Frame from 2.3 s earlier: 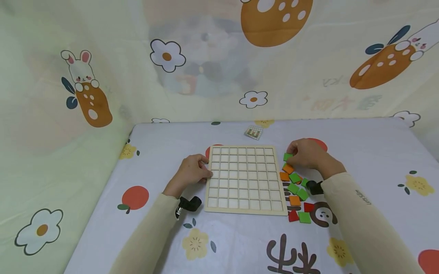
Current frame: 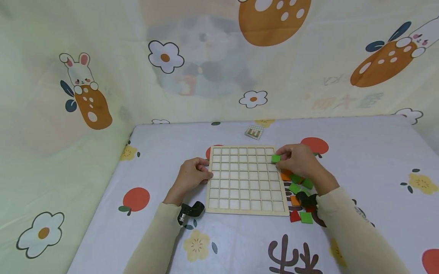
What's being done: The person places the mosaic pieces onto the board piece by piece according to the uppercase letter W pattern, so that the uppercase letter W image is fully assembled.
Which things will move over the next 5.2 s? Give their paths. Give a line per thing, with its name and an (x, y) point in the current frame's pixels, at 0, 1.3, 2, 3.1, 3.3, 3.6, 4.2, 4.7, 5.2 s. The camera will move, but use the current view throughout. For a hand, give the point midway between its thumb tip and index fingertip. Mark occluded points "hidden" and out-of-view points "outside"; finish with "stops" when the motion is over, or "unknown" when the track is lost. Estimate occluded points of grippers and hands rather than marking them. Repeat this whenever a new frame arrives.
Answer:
green square tile: (276, 159) (263, 165) stops
right hand: (281, 160) (270, 166) (270, 166) (270, 164) (274, 159) (283, 164) (289, 176) (291, 177) (288, 181)

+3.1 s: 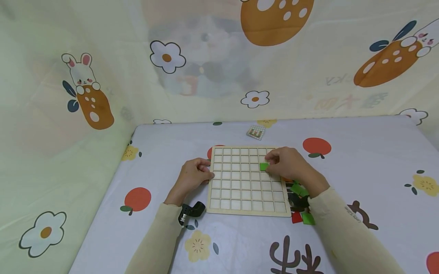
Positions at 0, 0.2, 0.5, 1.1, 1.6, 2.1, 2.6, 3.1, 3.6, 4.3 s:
orange square tile: (287, 178) (287, 178) (287, 178) (287, 177) (287, 180) (288, 180) (286, 175) (280, 174) (274, 173) (268, 174)
right hand: (271, 164) (276, 160) (285, 165) (291, 177) (293, 177) (290, 181) (288, 178) (284, 176) (279, 175) (273, 176)

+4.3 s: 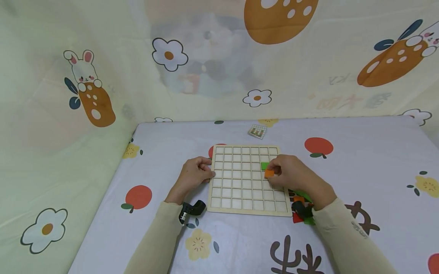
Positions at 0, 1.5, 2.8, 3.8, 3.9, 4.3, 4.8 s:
right hand: (275, 176) (272, 176) (272, 175) (276, 170) (281, 167) (300, 166) (305, 177)

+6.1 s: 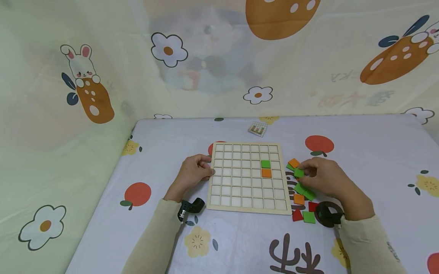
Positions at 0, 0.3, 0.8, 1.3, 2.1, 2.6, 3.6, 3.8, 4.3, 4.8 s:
green square tile: (299, 173) (294, 173) (277, 177) (271, 181) (269, 182) stops
right hand: (302, 175) (297, 175) (282, 179) (277, 182) (276, 181) (275, 181) (274, 182) (276, 180) (296, 191) (302, 213)

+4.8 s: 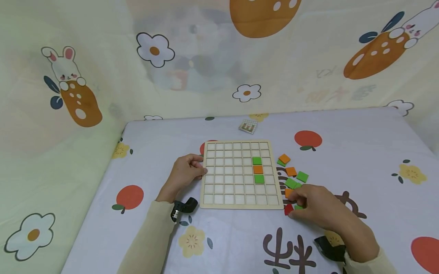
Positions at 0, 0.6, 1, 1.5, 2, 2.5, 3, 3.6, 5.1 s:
red mosaic tile: (288, 209) (289, 207) (289, 206) (290, 206) (290, 206) (289, 207) (287, 206) (290, 204) (288, 199)
right hand: (293, 207) (292, 208) (295, 207) (296, 207) (297, 207) (296, 207) (292, 204) (292, 205) (295, 198)

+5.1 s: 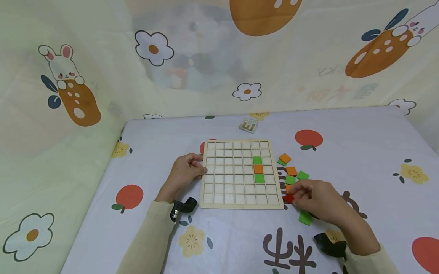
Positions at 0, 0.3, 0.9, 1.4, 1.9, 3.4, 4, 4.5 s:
red mosaic tile: (288, 199) (287, 197) (278, 191) (266, 188) (262, 188) stops
right hand: (295, 198) (294, 194) (285, 188) (273, 183) (270, 184) (266, 186) (267, 184) (270, 185)

